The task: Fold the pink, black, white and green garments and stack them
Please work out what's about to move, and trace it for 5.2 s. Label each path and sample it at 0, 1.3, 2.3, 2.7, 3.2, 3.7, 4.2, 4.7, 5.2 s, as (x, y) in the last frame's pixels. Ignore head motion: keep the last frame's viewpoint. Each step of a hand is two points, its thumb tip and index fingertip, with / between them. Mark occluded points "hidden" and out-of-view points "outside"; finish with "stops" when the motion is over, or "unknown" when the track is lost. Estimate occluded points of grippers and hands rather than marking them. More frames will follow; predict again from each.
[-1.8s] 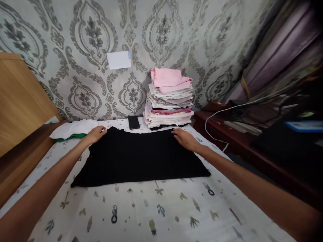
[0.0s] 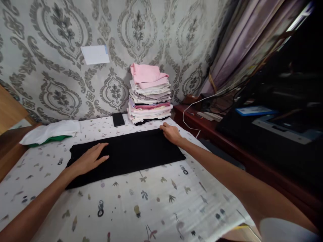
black garment: (129, 153) (128, 153) (128, 154) (129, 152) (126, 153) (132, 150) (141, 149) stops
left hand: (108, 155)/(108, 144) (67, 165)/(66, 169) (70, 165)/(69, 165) (68, 162)/(68, 166) (78, 153)/(66, 160) (88, 145)/(86, 142) (101, 140)/(102, 136) (115, 145)/(114, 138) (118, 151)/(118, 141)
right hand: (165, 130)/(160, 130) (94, 166)/(90, 158) (81, 161)/(79, 162) (73, 169)/(73, 162) (82, 151)/(84, 147) (104, 141)/(98, 140) (114, 138)/(102, 137) (121, 136)/(115, 136) (102, 141)/(106, 138)

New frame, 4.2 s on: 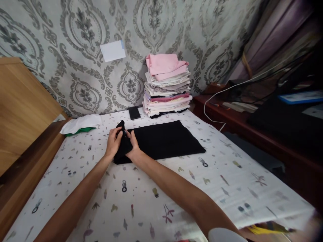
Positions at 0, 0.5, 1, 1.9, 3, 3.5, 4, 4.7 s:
black garment: (157, 141) (159, 141) (159, 141) (159, 140) (168, 142) (168, 140) (178, 136) (184, 137)
left hand: (121, 131)/(122, 128) (133, 137)/(132, 131) (135, 142)/(136, 133) (126, 132)/(127, 133) (155, 143)/(154, 135) (142, 137)/(142, 135) (172, 131)/(169, 121) (193, 131)/(184, 124)
right hand: (132, 130)/(121, 129) (138, 129)/(133, 128) (122, 132)/(125, 130) (137, 126)/(134, 126) (155, 135)/(154, 126) (149, 130)/(148, 127) (185, 123)/(171, 124) (195, 131)/(191, 122)

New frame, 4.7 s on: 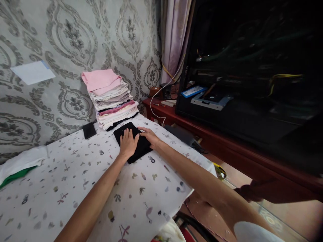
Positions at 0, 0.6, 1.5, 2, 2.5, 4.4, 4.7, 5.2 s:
black garment: (134, 142) (131, 143) (132, 143) (134, 143) (129, 141) (99, 75) (101, 75) (104, 77)
left hand: (138, 134)/(133, 129) (126, 132)/(124, 128) (115, 132)/(113, 132) (126, 136)/(123, 140) (125, 137)/(124, 127) unknown
right hand: (140, 134)/(136, 127) (136, 139)/(135, 133) (137, 140)/(134, 135) (138, 138)/(136, 134) unknown

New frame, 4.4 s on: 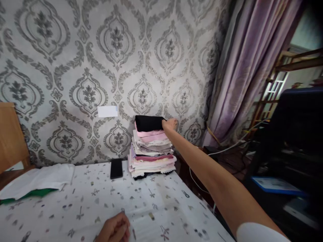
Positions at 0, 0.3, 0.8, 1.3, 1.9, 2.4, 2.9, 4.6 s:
white T-shirt: (38, 179) (38, 179) (38, 179) (36, 178) outside outside outside outside
green garment: (33, 194) (33, 194) (33, 194) (33, 194) (33, 194) (32, 185) (30, 176) (11, 193)
right hand: (161, 118)/(166, 115) (143, 122)/(145, 119) (142, 124)/(144, 123) (132, 190)/(127, 192) (91, 239)/(98, 207) outside outside unknown

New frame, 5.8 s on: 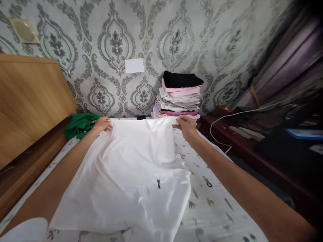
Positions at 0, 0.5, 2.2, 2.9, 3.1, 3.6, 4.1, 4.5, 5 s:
white T-shirt: (129, 175) (132, 177) (125, 183) (133, 178) (133, 175) (136, 168) (139, 168) (137, 174) (144, 175)
left hand: (112, 123)/(111, 123) (116, 131)/(116, 124) (117, 158)/(114, 158) (176, 163)/(178, 165) (171, 145)/(174, 144) (171, 128)/(171, 127) (176, 130)/(178, 126) (184, 155)/(185, 154) (181, 217)/(181, 223)
right hand: (174, 119)/(179, 121) (173, 131)/(174, 128) (183, 162)/(184, 156) (194, 153)/(189, 149) (194, 155)/(190, 153) (195, 154)/(194, 152) (199, 150)/(197, 149) (199, 153)/(197, 145) (202, 184)/(209, 189)

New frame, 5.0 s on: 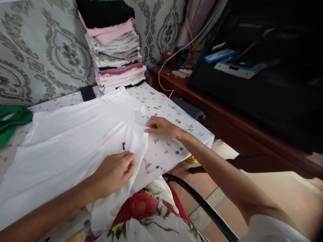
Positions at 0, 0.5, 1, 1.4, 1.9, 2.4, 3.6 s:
white T-shirt: (81, 151) (80, 149) (79, 149) (75, 151) (72, 163) (70, 165) (73, 163)
left hand: (129, 165)/(129, 169) (133, 170)/(130, 173) (121, 153)/(119, 156) (122, 153)/(119, 157) (128, 172)/(133, 173) (134, 173)/(132, 179) (128, 167)/(124, 169)
right hand: (144, 130)/(151, 131) (149, 125)/(154, 129) (153, 125)/(151, 122) (118, 187)/(126, 184) (129, 229)/outside (136, 203)/(141, 214) (128, 196)/(126, 191)

